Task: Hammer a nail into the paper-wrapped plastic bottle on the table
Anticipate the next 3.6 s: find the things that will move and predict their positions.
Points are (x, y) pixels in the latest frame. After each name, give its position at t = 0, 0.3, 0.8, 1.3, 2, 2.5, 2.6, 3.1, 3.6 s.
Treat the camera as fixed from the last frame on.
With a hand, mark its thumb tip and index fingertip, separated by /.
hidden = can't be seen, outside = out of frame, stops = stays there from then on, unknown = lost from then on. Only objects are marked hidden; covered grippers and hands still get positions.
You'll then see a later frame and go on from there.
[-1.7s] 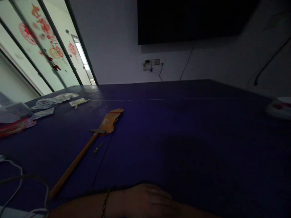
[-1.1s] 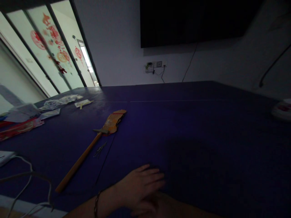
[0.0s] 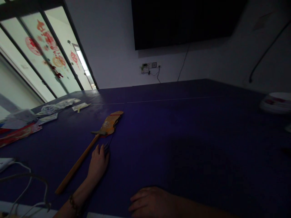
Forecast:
wooden-handled hammer: (84, 155) (84, 155) (84, 155) (84, 155) (84, 155) (84, 155) (84, 155) (83, 155) (100, 146)
bunch of nails: (106, 148) (108, 150) (110, 151) (112, 152) (116, 150) (125, 141) stops
left hand: (108, 154)/(104, 147) (108, 153)/(106, 148) (113, 152)/(118, 147) (115, 157)/(112, 147) (115, 154)/(116, 154) (124, 143)/(123, 146) (125, 142)/(123, 145) (93, 147)/(89, 147) (104, 132)/(102, 136)
right hand: outside outside outside outside outside outside outside outside (136, 185)/(131, 173)

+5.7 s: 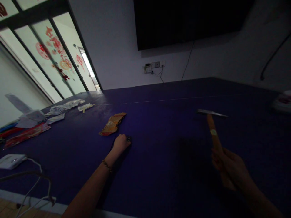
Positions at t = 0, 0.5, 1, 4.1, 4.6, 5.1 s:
wooden-handled hammer: (216, 142) (215, 143) (221, 152) hidden hidden (209, 167)
long cardboard piece with red tape: (113, 123) (113, 123) (113, 123) (113, 123) (113, 123) (146, 134)
bunch of nails: (129, 139) hidden hidden hidden hidden (103, 148)
right hand: (209, 148)/(214, 156) (208, 148)/(213, 155) (214, 156)/(219, 166) unknown

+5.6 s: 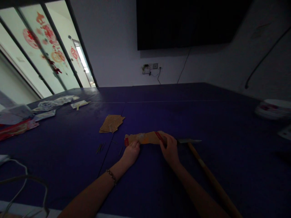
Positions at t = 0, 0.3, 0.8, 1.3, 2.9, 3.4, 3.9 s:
long cardboard piece with red tape: (148, 138) (149, 134) (161, 133) (155, 135) hidden hidden (159, 141)
left hand: (138, 146)/(141, 143) (136, 146)/(141, 142) (135, 139)/(126, 133) (137, 140)/(138, 137) unknown
right hand: (161, 140)/(162, 136) (166, 139)/(174, 132) (177, 135)/(180, 131) (176, 135)/(177, 131) (136, 159)/(131, 160) unknown

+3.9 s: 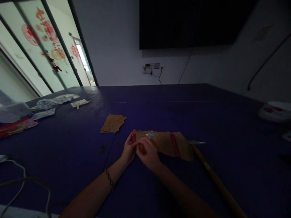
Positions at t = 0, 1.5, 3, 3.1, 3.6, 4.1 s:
left hand: (139, 141)/(134, 132) (147, 148)/(145, 144) (145, 147)/(145, 148) (145, 147)/(145, 148) (144, 147)/(144, 147) (144, 145)/(143, 146)
right hand: (139, 146)/(134, 147) (149, 146)/(146, 145) (146, 148)/(142, 148) (146, 148)/(142, 148) (146, 147)/(142, 144) (224, 190)/(227, 187)

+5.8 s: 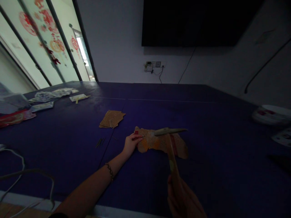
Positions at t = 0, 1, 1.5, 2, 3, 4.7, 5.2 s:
wooden-handled hammer: (173, 167) (156, 153) (160, 152) (156, 153) stops
long cardboard piece with red tape: (161, 141) (162, 130) (164, 131) (163, 131) (163, 131) stops
single nail: (144, 137) (144, 128) stops
left hand: (143, 138)/(142, 137) (144, 129)/(144, 129) stops
right hand: (177, 178)/(170, 174) (155, 161)/(152, 164) (157, 162)/(155, 164) (154, 162)/(153, 165) (156, 160)/(154, 163) (154, 159)/(153, 162) (155, 157)/(154, 162)

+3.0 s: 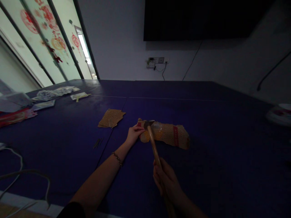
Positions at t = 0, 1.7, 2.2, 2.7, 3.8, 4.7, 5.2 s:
left hand: (145, 131)/(144, 130) (145, 131)/(145, 131) (145, 132)/(145, 131) (145, 132)/(145, 130) (144, 133)/(145, 125) stops

